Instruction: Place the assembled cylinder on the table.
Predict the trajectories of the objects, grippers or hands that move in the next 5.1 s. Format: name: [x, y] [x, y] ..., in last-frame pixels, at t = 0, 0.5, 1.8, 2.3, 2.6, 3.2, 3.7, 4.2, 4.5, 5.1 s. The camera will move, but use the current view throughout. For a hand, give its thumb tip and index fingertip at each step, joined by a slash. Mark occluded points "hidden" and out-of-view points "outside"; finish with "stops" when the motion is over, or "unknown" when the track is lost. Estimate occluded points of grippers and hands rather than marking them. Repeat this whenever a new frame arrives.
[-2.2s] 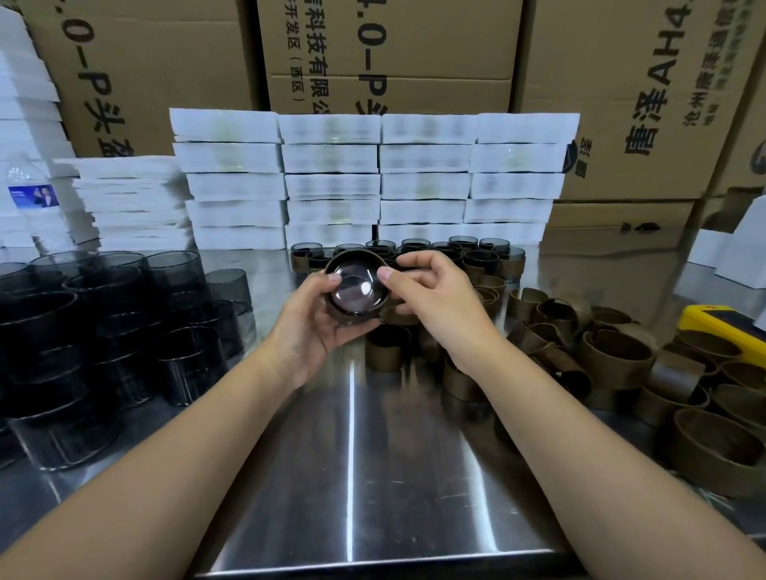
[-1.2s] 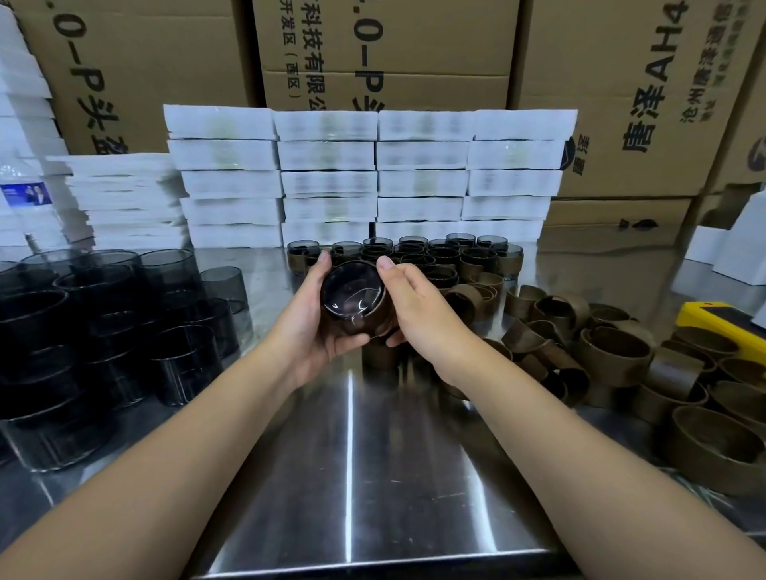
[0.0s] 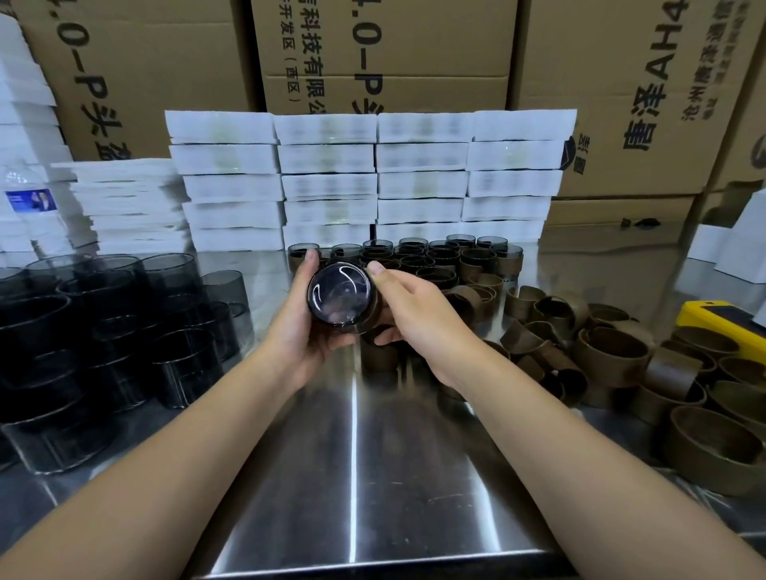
black translucent cylinder: [342, 297] [316, 309] [347, 314] [361, 305] [343, 287] stops
brown tape ring: [351, 300] [316, 308] [351, 320] [365, 309] [346, 294] stops
black translucent cylinder: [209, 330] [209, 330] [209, 330] [209, 330] [209, 330] [214, 332] [217, 333] [301, 323] [332, 328] [323, 313]
left hand: [319, 249]/[362, 278] [315, 292]/[315, 273] [347, 329]/[336, 333] [331, 337]/[367, 319] [342, 343]/[358, 309] [264, 314]/[244, 302] [245, 315]/[239, 311] [316, 314]/[327, 298] [336, 341]/[350, 286] [345, 340]/[320, 268]
right hand: [368, 258]/[349, 277] [440, 228]/[411, 242] [425, 235]/[404, 251] [422, 238]/[402, 253] [421, 238]/[403, 253] [416, 240]/[396, 257] [415, 240]/[394, 259] [389, 271]/[383, 281] [387, 314]/[368, 303] [375, 349]/[363, 328]

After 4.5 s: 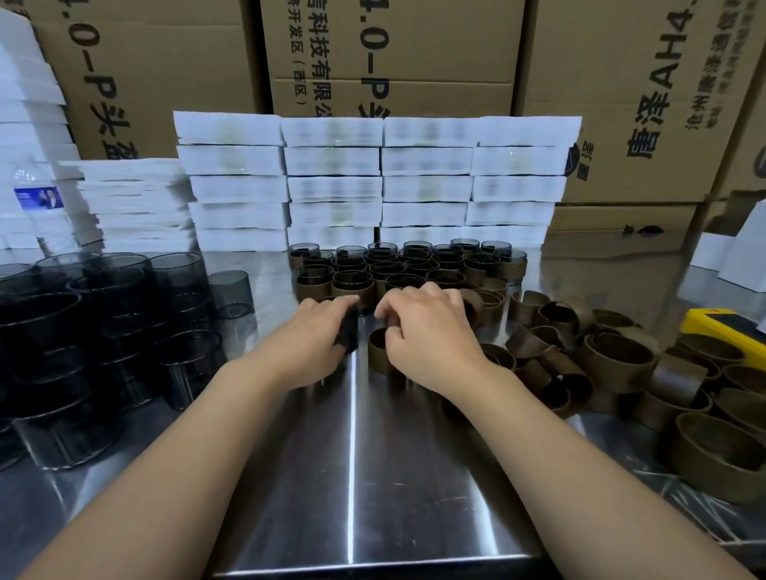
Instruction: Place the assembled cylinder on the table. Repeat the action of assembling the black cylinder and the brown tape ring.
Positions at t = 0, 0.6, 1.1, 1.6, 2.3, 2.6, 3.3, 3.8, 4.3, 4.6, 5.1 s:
black translucent cylinder: [339, 329] [330, 314] [325, 312] [329, 314] [332, 313] [331, 311] [339, 308] [352, 304] stops
brown tape ring: [383, 350] [382, 343] [382, 318] [384, 301] [374, 292] [368, 300] [366, 301] [364, 296] [355, 291] [354, 296] [351, 296]
left hand: [341, 342]/[356, 288] [351, 342]/[327, 270] [347, 328]/[308, 270] [345, 322]/[327, 275] [345, 307]/[337, 289] [338, 286]/[337, 290] [322, 260]/[355, 285] [359, 297]/[357, 280] [353, 295]/[350, 271] [353, 296]/[354, 273] [339, 282]/[366, 289]
right hand: [393, 316]/[374, 306] [381, 351]/[369, 329] [369, 307]/[386, 321] [361, 296]/[381, 300] [356, 310]/[374, 318] [340, 323]/[379, 334] [333, 328]/[372, 267] [343, 322]/[372, 255] [363, 297]/[379, 273] [370, 288]/[379, 290] [364, 278]/[381, 280]

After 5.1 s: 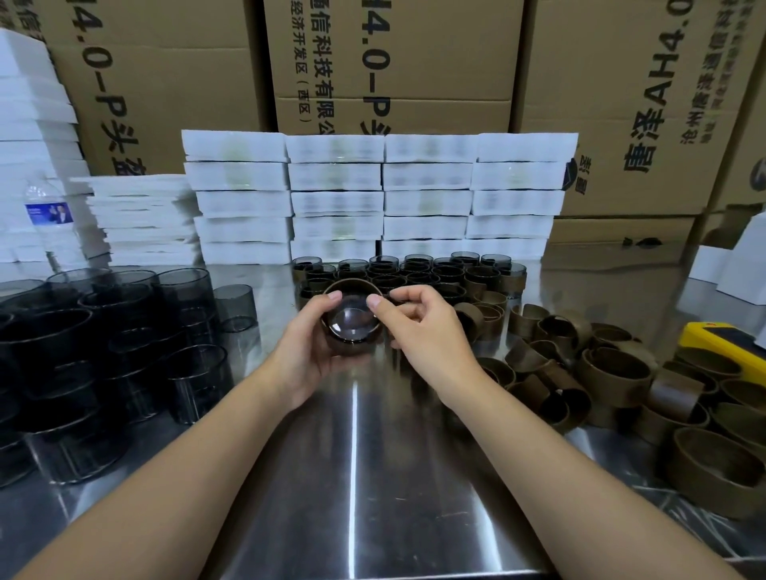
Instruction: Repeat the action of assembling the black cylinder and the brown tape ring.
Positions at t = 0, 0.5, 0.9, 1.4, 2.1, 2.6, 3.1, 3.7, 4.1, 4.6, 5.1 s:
black translucent cylinder: [352, 318] [367, 321] [369, 319] [359, 335] [356, 335] [363, 334] [365, 336] [348, 326] [360, 332] [367, 325] [370, 322]
brown tape ring: [353, 312] [361, 317] [366, 315] [362, 330] [360, 337] [361, 335] [360, 335] [346, 319] [359, 336] [372, 324] [378, 322]
left hand: [342, 298]/[368, 304] [345, 286]/[380, 299] [341, 271]/[392, 296] [351, 290]/[377, 319] [356, 297]/[363, 325] [353, 295]/[360, 315] [353, 296]/[356, 318] [336, 306]/[334, 286] [338, 329]/[342, 317] [367, 351]/[365, 319] [282, 334]/[266, 314]
right hand: [366, 293]/[383, 296] [386, 272]/[377, 305] [395, 272]/[385, 304] [369, 285]/[376, 316] [367, 290]/[359, 314] [373, 289]/[353, 320] [373, 290]/[349, 310] [411, 271]/[389, 291] [412, 273]/[388, 296] [411, 276]/[387, 298] [407, 278]/[384, 302]

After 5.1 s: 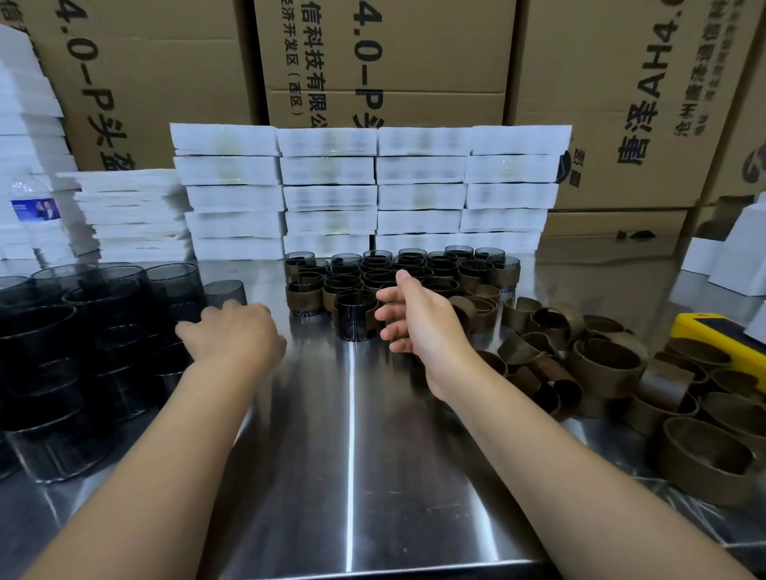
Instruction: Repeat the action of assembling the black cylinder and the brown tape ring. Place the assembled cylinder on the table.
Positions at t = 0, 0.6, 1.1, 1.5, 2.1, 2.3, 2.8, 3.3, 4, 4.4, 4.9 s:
black translucent cylinder: [187, 368] [323, 356] [327, 349] [342, 335] [341, 321] [337, 318] [338, 322] [342, 323] [343, 320] [348, 315] [350, 316]
brown tape ring: [462, 312] [462, 312] [454, 313] [448, 313] [447, 310] [434, 277] [376, 280] [360, 301] [353, 293] [359, 302] [362, 306]
left hand: [274, 330]/[258, 309] [369, 360]/[383, 314] [346, 352]/[351, 308] [346, 298]/[355, 303] [359, 299]/[360, 303] [349, 295]/[354, 298] [326, 276]/[359, 299] [349, 282]/[369, 292] [351, 287]/[357, 286] [354, 303]/[358, 286] [358, 309]/[361, 284]
right hand: [399, 271]/[376, 296] [373, 292]/[369, 308] [422, 299]/[447, 305] [413, 309]/[448, 321] [413, 302]/[459, 299] [412, 289]/[451, 252] [375, 300]/[392, 257] [355, 320]/[363, 271] [363, 297]/[376, 278] [379, 298]/[382, 279] [384, 296]/[392, 295]

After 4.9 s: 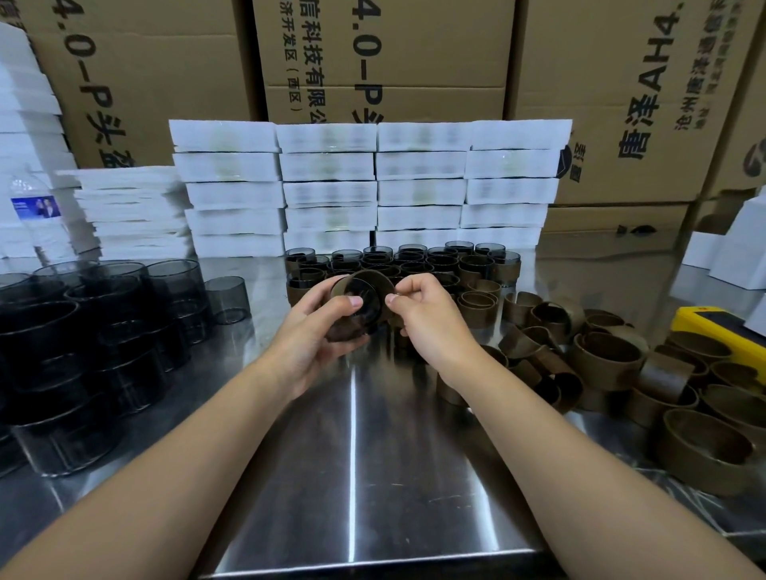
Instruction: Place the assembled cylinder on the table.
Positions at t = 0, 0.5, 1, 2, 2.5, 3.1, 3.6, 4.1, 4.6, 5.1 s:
black translucent cylinder: [351, 310] [358, 308] [360, 305] [362, 314] [361, 313] [360, 310] [304, 306] [311, 313] stops
brown tape ring: [363, 300] [361, 300] [357, 297] [362, 311] [361, 311] [360, 311] [310, 305] [318, 316] [315, 326] [315, 322]
left hand: [358, 303]/[361, 279] [351, 301]/[362, 280] [346, 283]/[381, 288] [332, 277]/[372, 301] [330, 276]/[367, 293] [331, 272]/[370, 294] [320, 281]/[308, 290] [337, 316]/[320, 293] [316, 320]/[321, 290] [312, 322]/[289, 314]
right hand: [384, 291]/[392, 289] [383, 289]/[392, 286] [385, 250]/[374, 292] [386, 269]/[382, 316] [389, 274]/[397, 325] [387, 272]/[386, 323] [436, 245]/[417, 262] [433, 248]/[414, 262] stops

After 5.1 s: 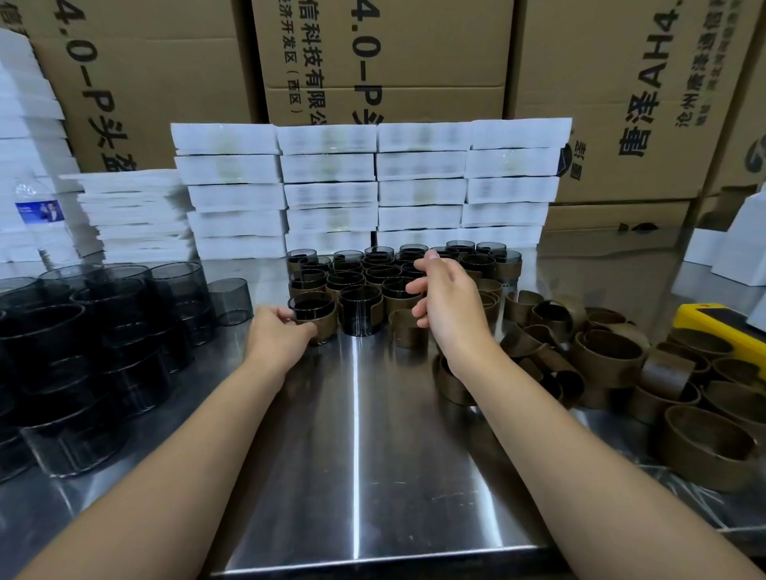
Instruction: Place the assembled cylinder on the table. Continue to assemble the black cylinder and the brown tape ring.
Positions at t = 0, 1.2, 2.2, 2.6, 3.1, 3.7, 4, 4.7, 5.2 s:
black translucent cylinder: [314, 318] [306, 304] [306, 304] [306, 304] [306, 304] hidden hidden hidden hidden
black translucent cylinder: [180, 289] [180, 289] [246, 275] [287, 281] [349, 294] [343, 312] [350, 318] [355, 329] [360, 328]
brown tape ring: [487, 307] [487, 307] [487, 307] [487, 307] [473, 306] [442, 299] [410, 302] [390, 306] [408, 298]
left hand: [314, 323]/[291, 315] [262, 302]/[228, 282] [260, 307]/[259, 279] [299, 301]/[265, 267] [350, 287]/[346, 295] [335, 281]/[366, 301] [346, 287]/[367, 301] [343, 280]/[375, 311] [342, 280]/[377, 311]
right hand: [432, 249]/[412, 263] [404, 264]/[387, 285] [400, 265]/[382, 286] [401, 283]/[399, 288] [431, 331]/[449, 307] [423, 296]/[426, 285] [405, 272]/[420, 263] [376, 283]/[384, 286] [391, 278]/[392, 229]

